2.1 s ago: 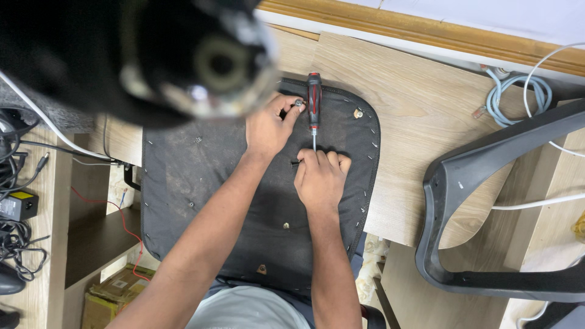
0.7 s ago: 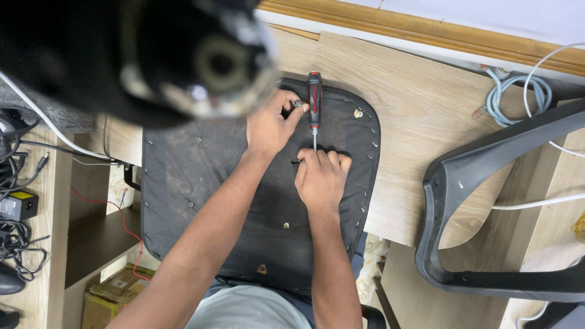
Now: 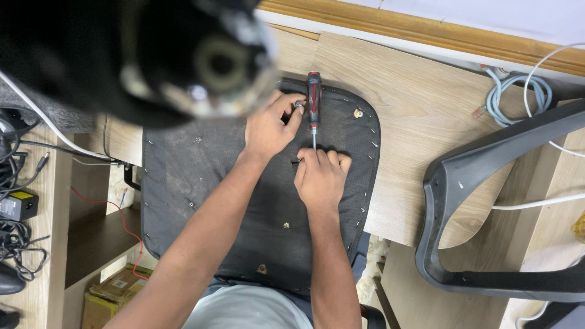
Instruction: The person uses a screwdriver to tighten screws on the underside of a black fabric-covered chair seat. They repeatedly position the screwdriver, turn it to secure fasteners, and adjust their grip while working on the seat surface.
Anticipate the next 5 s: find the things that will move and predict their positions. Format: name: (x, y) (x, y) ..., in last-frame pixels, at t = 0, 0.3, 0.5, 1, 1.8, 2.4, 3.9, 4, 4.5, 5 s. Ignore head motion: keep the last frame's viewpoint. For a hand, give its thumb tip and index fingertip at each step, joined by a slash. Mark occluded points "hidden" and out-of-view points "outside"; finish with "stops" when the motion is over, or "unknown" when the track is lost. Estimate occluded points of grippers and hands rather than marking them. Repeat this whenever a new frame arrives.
red and black screwdriver: (314, 106) (314, 106) (314, 106) (314, 106) (325, 114) (320, 120) stops
small metal screw: (299, 103) (298, 104) (298, 103) (298, 104) (297, 169) (291, 169) (298, 165) (296, 165) hidden hidden
left hand: (299, 109)/(301, 101) (301, 107)/(297, 105) (299, 109)/(300, 103) (304, 108)/(294, 106) (294, 167)/(296, 155) (292, 175)/(293, 163) (305, 172)/(299, 161) (304, 171)/(298, 159) (301, 175)/(299, 166) (292, 173)/(295, 166)
right hand: (305, 156)/(302, 155) (305, 156)/(302, 155) (305, 157)/(302, 155) (306, 156)/(302, 155) (317, 165)/(312, 160) (312, 173)/(316, 159) (314, 170)/(328, 156) (312, 170)/(326, 156) (308, 175)/(312, 160) (296, 181)/(298, 169)

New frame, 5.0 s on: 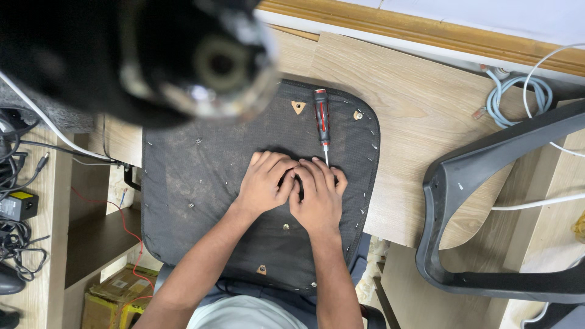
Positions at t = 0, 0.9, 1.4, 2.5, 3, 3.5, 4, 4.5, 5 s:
left hand: (293, 172)/(296, 165) (286, 172)/(282, 169) (290, 174)/(292, 163) stops
right hand: (297, 180)/(299, 168) (292, 175)/(298, 168) (311, 175)/(308, 157) (296, 163)/(298, 156) (293, 165)/(303, 160) (295, 167)/(298, 160) (297, 168)/(295, 161) (295, 165)/(297, 161) (293, 165)/(301, 159)

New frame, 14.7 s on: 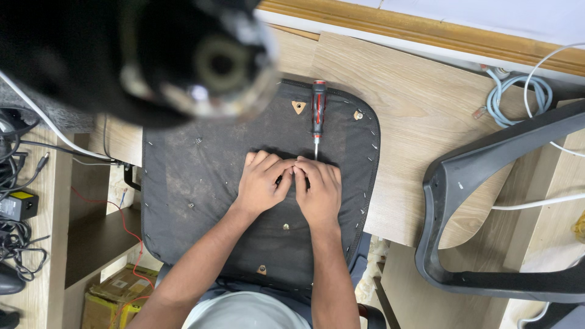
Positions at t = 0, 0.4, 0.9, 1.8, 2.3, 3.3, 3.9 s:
red and black screwdriver: (318, 112) (318, 112) (318, 112) (313, 115) (340, 154) (307, 179) (290, 178)
left hand: (291, 169)/(294, 164) (291, 169)/(294, 164) (291, 170)/(294, 164) (304, 168)/(298, 164) (305, 170)/(302, 159) (299, 169)/(305, 155) (295, 175)/(300, 160)
right hand: (295, 166)/(298, 161) (296, 167)/(298, 163) (298, 167)/(298, 163) (313, 155)/(319, 152) (313, 159)/(313, 150) (298, 166)/(299, 162) (295, 165)/(298, 162)

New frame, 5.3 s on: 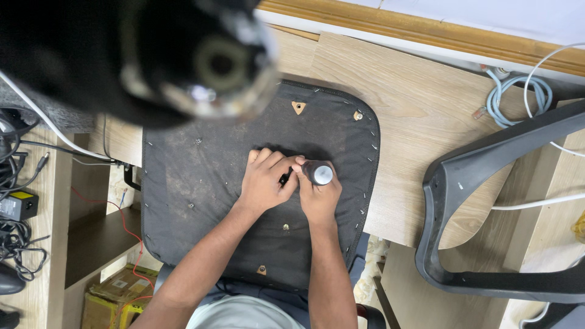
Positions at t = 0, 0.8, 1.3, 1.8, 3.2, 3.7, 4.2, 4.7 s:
red and black screwdriver: (314, 171) (324, 151) (325, 166) (315, 173) (314, 162) (313, 174) (298, 168) (293, 167)

